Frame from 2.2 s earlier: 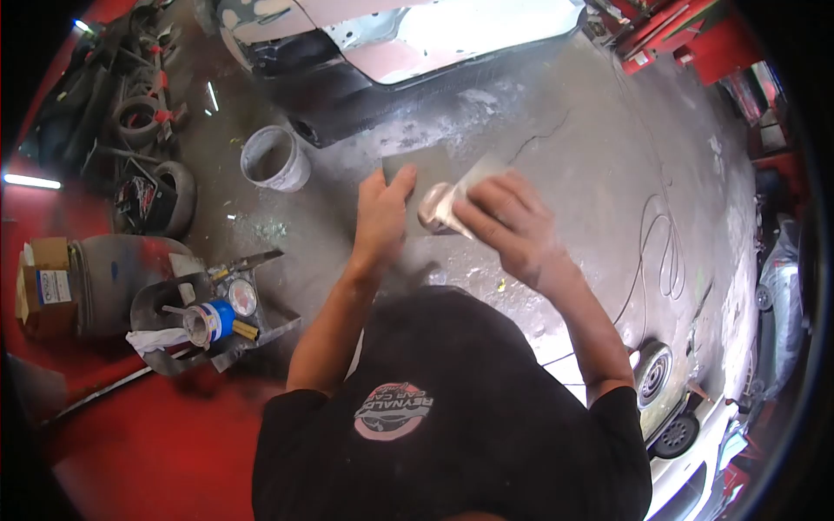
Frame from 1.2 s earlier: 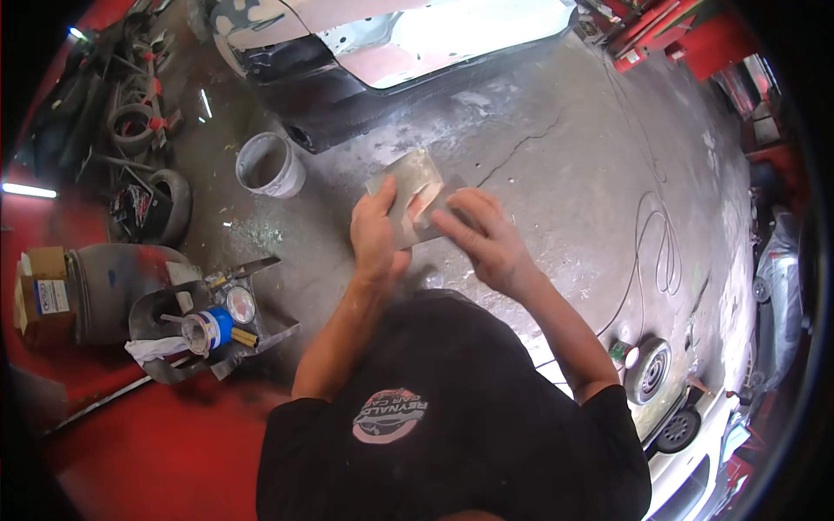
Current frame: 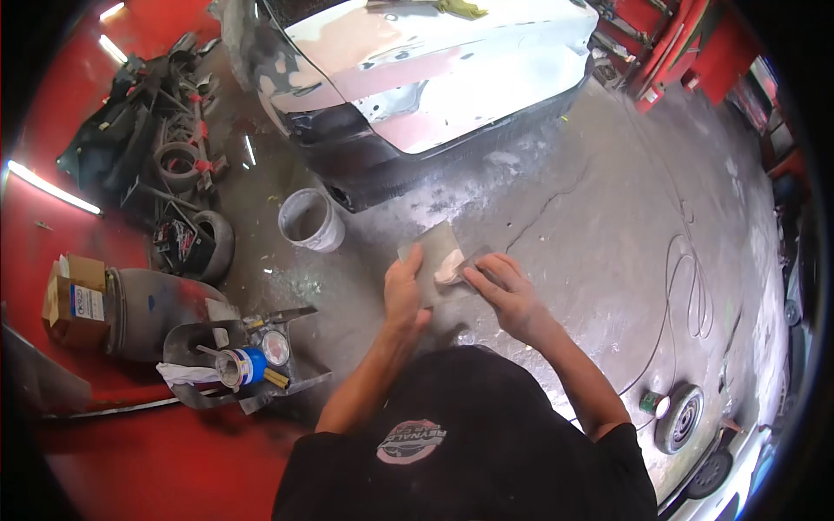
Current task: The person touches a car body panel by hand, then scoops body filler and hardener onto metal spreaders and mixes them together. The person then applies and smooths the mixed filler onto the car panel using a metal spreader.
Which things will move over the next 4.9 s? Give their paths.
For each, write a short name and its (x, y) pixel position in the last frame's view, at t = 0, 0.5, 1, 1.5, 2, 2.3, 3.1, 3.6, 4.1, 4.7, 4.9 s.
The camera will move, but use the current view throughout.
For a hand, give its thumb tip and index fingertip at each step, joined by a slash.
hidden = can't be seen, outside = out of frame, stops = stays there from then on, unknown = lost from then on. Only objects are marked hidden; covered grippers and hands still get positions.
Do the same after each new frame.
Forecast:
large metal spreader: (435, 260) (442, 253) (429, 247) (451, 260) (416, 240) (447, 252) (439, 243) (443, 255) (439, 248) (441, 256) (440, 246)
small shiny metal spreader: (477, 267) (463, 267) (481, 265) (486, 244) (491, 275) (483, 261) (491, 275) (486, 268) (462, 279) (476, 260) (498, 257)
left hand: (414, 240)/(435, 240) (413, 233)/(427, 258) (397, 228)/(421, 227) (422, 232)/(450, 243) (383, 224)/(401, 226) (428, 238)/(445, 234) (406, 219)/(425, 240) (421, 237)/(440, 237) (411, 228)/(423, 256) (423, 240)/(442, 235) (418, 230)/(439, 229)
right hand: (487, 293)/(465, 274) (473, 289)/(451, 270) (494, 294)/(475, 271) (505, 274)/(486, 249) (496, 298)/(475, 280) (489, 299)/(472, 275) (499, 296)/(479, 280) (501, 291)/(480, 274) (474, 296)/(452, 276) (487, 286)/(472, 266) (511, 273)/(497, 252)

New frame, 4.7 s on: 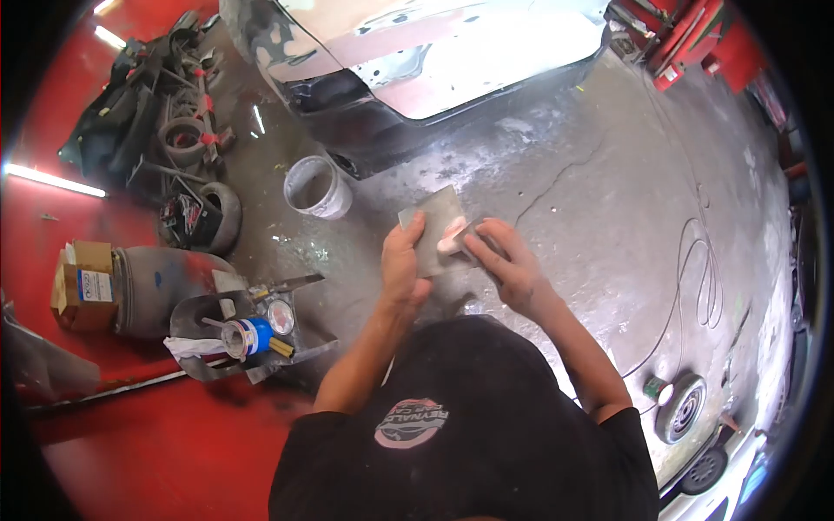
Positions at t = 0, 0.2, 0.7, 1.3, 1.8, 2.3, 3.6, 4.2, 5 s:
large metal spreader: (435, 229) (432, 219) (426, 213) (430, 225) (421, 227) (418, 235) (401, 218) (385, 196) (374, 159)
small shiny metal spreader: (472, 236) (499, 232) (478, 254) (485, 239) (453, 264) (461, 244) (469, 246) (444, 238) (384, 174)
left hand: (416, 212)/(437, 207) (408, 201)/(432, 200) (386, 190)/(411, 199) (397, 209)/(420, 212) (389, 213)/(409, 233) (392, 215)/(417, 210) (372, 204)/(397, 192) (348, 176)/(370, 200) (346, 150)/(362, 177)
right hand: (484, 264)/(465, 242) (513, 250)/(498, 227) (487, 276)/(467, 258) (505, 259)/(484, 237) (468, 283)/(444, 266) (478, 266)/(455, 246) (487, 261)/(465, 241) (461, 249)/(438, 233) (401, 189)/(377, 168)

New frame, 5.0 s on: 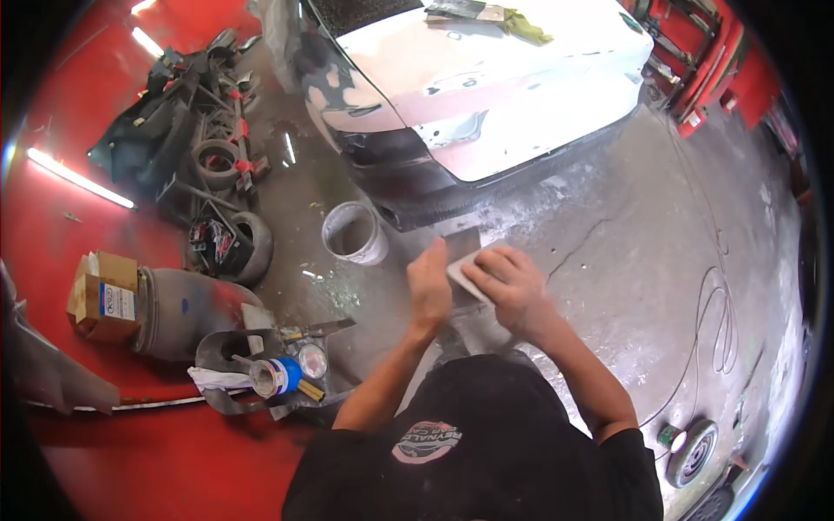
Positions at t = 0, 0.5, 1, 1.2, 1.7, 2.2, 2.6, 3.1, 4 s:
large metal spreader: (461, 253) (470, 268) (520, 301) (515, 287) (516, 290) (528, 288) (490, 282) (510, 300) (512, 307)
small shiny metal spreader: (476, 274) (532, 280) (549, 277) (545, 314) (566, 303) (545, 292) (545, 317) (555, 302) (553, 317)
left hand: (435, 240)/(448, 268) (426, 257)/(451, 265) (486, 284)/(512, 290) (483, 280)/(506, 298) (490, 276)/(508, 269) (499, 274)/(519, 292) (449, 274)/(476, 288) (486, 292)/(496, 280) (499, 292)/(512, 295)
right hand: (490, 289)/(470, 268) (554, 297)/(536, 285) (570, 285)/(551, 273) (558, 321)/(538, 312) (579, 324)/(566, 315) (561, 295)/(541, 284) (565, 320)/(545, 314) (570, 309)/(552, 300) (568, 326)/(549, 324)

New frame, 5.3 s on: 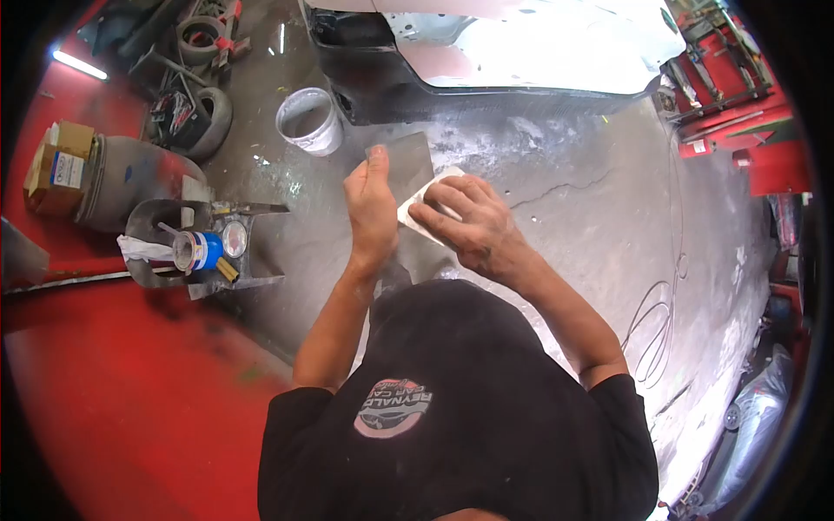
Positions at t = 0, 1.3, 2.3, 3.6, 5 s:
small shiny metal spreader: (431, 207) (446, 220) (440, 202) (431, 201) (461, 180)
left hand: (374, 146)/(402, 167) (377, 157)/(402, 180) (382, 145)/(408, 176) (359, 147)/(387, 160) (370, 145)/(395, 148)
right hand: (445, 226)/(419, 211) (461, 245)/(436, 227) (457, 219)/(428, 202) (449, 222)/(418, 206) (487, 211)/(459, 189)

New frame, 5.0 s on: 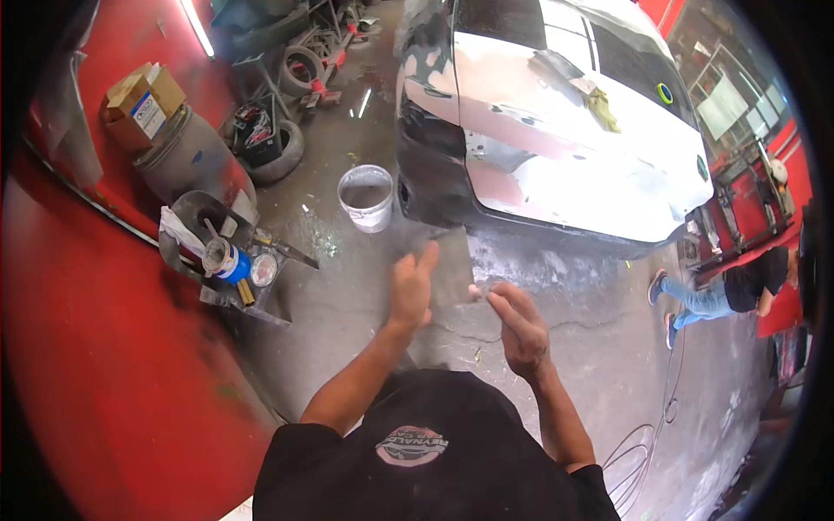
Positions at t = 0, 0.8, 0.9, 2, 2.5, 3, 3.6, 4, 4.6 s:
large metal spreader: (447, 267) (465, 273) (465, 268) (398, 215) (396, 232) (415, 259) (435, 339) (451, 353) (420, 320)
small shiny metal spreader: (487, 294) (487, 308) (489, 307) (411, 245) (420, 238) (435, 276) (461, 367) (480, 329) (486, 323)
left hand: (428, 246)/(445, 255) (443, 241)/(464, 265) (436, 233)/(459, 255) (377, 195)/(390, 217) (379, 209)/(400, 211) (385, 247)/(414, 258) (407, 334)/(419, 317) (410, 347)/(437, 336) (380, 322)/(403, 315)
right hand: (499, 323)/(484, 300) (494, 324)/(480, 305) (497, 322)/(482, 306) (423, 260)/(403, 243) (430, 261)/(409, 237) (447, 297)/(424, 284) (481, 376)/(458, 383) (503, 340)/(476, 336) (514, 335)/(490, 329)

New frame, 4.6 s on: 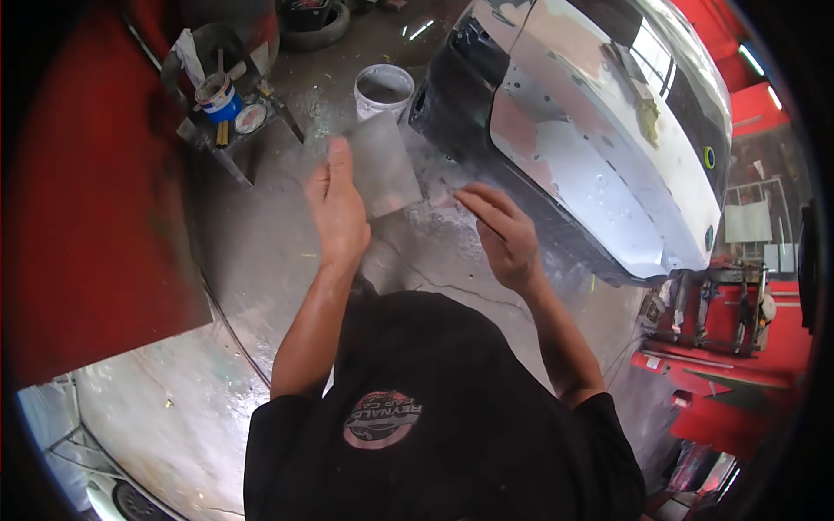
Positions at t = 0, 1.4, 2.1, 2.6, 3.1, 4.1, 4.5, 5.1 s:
large metal spreader: (379, 167) (424, 141) (431, 135) (438, 143) (422, 78) (380, 47) (365, 35) (384, 45)
small shiny metal spreader: (450, 198) (453, 152) (469, 169) (487, 158) (432, 102) (383, 44) (385, 86) (433, 84)
left hand: (335, 145)/(363, 156) (402, 115)/(423, 118) (411, 101)/(424, 113) (429, 114)/(441, 122) (399, 51)/(413, 80) (364, 28)/(380, 53) (346, 17)/(347, 43) (368, 24)/(385, 41)
right hand: (474, 231)/(452, 203) (471, 177)/(453, 145) (467, 200)/(454, 174) (487, 198)/(484, 155) (436, 128)/(422, 101) (389, 59)/(376, 38) (391, 103)/(380, 83) (437, 108)/(430, 79)

